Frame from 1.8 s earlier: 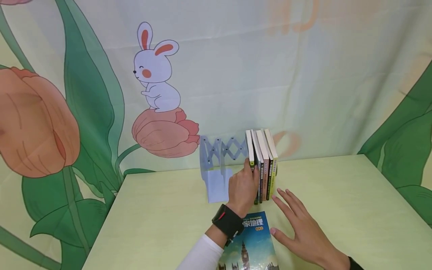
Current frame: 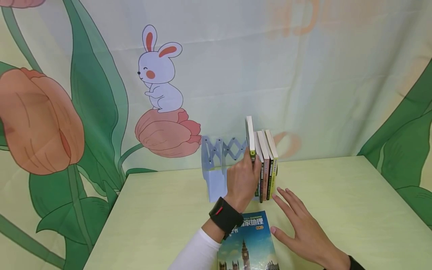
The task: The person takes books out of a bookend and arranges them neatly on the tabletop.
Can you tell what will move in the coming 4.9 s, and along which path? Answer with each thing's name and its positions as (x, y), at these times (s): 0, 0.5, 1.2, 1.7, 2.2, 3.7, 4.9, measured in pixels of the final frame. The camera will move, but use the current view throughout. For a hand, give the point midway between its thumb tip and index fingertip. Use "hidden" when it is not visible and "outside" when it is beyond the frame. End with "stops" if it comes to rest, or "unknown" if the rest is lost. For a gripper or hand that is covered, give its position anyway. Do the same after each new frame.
green Diary of a Wimpy Kid book: (251, 150) (252, 146) (251, 142) (250, 138) (251, 134) (249, 132) (242, 144)
left hand: (246, 151) (246, 148) (246, 143) (245, 141) (246, 137) (243, 135) (225, 147)

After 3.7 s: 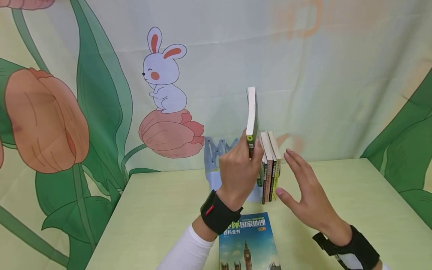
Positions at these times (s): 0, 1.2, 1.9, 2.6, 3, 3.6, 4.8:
green Diary of a Wimpy Kid book: (252, 133) (246, 145) (244, 167) (243, 188) (245, 196) (244, 204) (244, 210)
left hand: (246, 136) (229, 147) (222, 161) (219, 169) (217, 172) (214, 175) (211, 176)
right hand: (269, 168) (271, 164) (263, 167) (257, 171) (256, 173) (257, 175) (257, 179)

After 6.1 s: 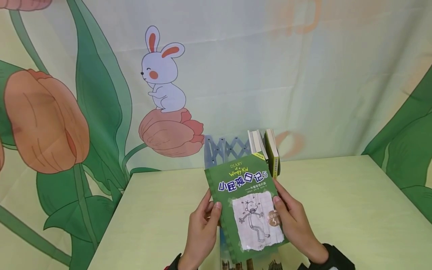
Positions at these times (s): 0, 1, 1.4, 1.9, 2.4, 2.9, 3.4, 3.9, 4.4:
green Diary of a Wimpy Kid book: (247, 208) (249, 217) (250, 223) (249, 227) (249, 232) (249, 236) (249, 238) (249, 238) (249, 241)
left hand: (213, 185) (213, 194) (216, 197) (216, 201) (216, 206) (217, 210) (218, 212) (219, 214) (220, 218)
right hand: (262, 182) (263, 195) (264, 199) (263, 203) (262, 208) (260, 212) (259, 213) (259, 214) (259, 218)

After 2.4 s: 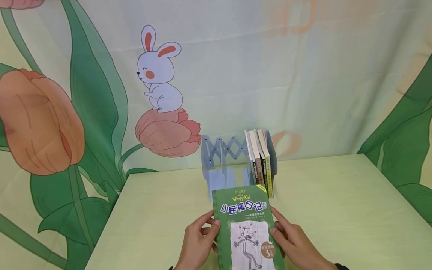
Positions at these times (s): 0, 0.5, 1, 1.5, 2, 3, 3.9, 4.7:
green Diary of a Wimpy Kid book: (246, 232) (246, 235) (247, 237) (247, 238) (247, 241) (247, 245) stops
left hand: (214, 206) (215, 210) (216, 212) (217, 214) (218, 218) (217, 225) stops
right hand: (259, 207) (257, 211) (257, 213) (256, 214) (256, 218) (256, 223) (257, 225) (256, 229)

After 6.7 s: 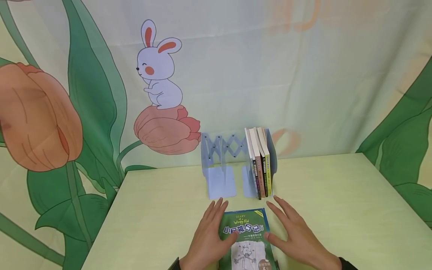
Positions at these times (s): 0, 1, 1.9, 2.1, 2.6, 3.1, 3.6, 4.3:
left hand: (226, 207) (234, 192) (236, 178) (237, 175) (237, 169) (241, 161) (243, 156) (245, 151)
right hand: (255, 207) (260, 201) (263, 197) (263, 198) (264, 197) (266, 196) stops

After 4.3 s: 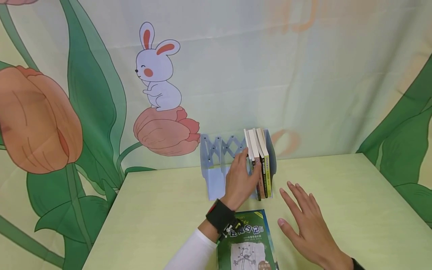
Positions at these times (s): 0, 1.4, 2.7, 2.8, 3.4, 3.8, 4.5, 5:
thin white booklet: (248, 154) (247, 153) (247, 151) (247, 150) (246, 147) (246, 145) (246, 140) (245, 138)

